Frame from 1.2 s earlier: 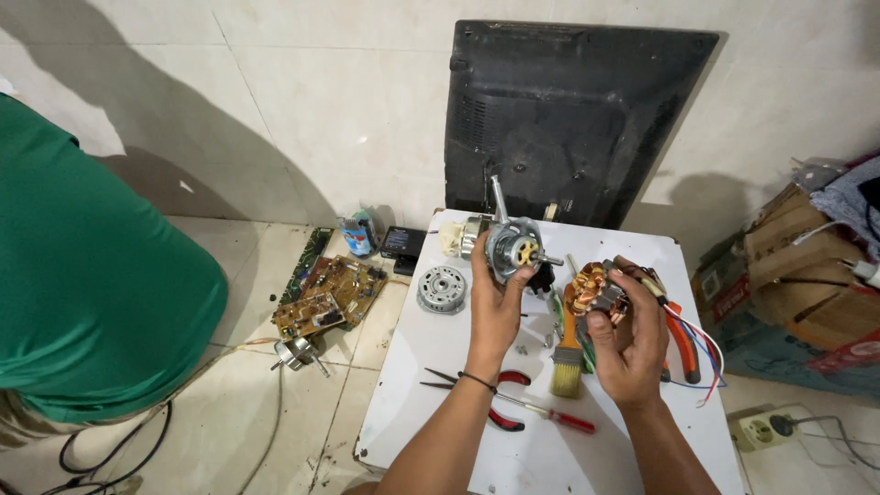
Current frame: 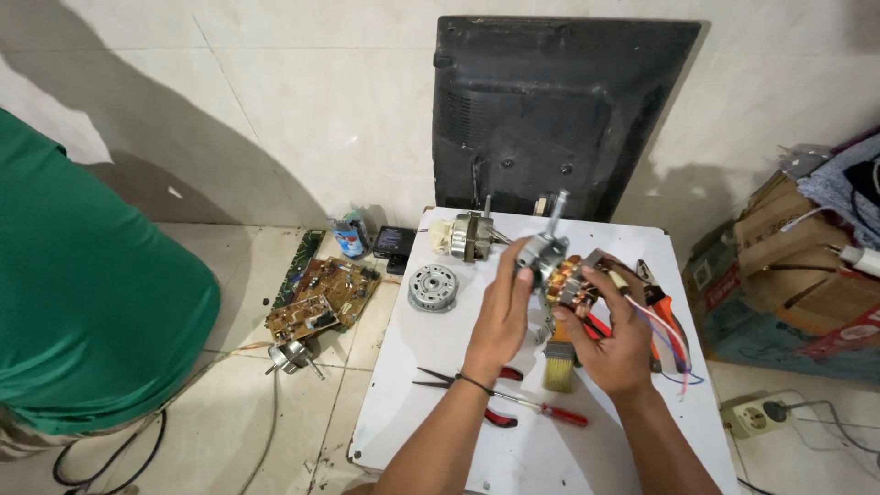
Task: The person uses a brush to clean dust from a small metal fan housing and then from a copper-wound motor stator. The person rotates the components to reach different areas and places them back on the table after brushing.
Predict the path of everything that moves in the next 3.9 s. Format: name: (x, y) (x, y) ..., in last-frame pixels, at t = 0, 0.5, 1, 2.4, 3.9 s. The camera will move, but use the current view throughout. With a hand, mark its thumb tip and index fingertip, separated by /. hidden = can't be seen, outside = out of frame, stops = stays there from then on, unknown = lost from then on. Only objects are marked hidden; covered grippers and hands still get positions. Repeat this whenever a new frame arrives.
metal fan motor housing with shaft: (542, 256) (555, 262) (548, 258) (551, 268) (551, 271)
left hand: (520, 267)/(532, 235) (538, 276)/(550, 247) (521, 270)/(538, 241) (534, 276)/(550, 234) (536, 287)/(554, 249)

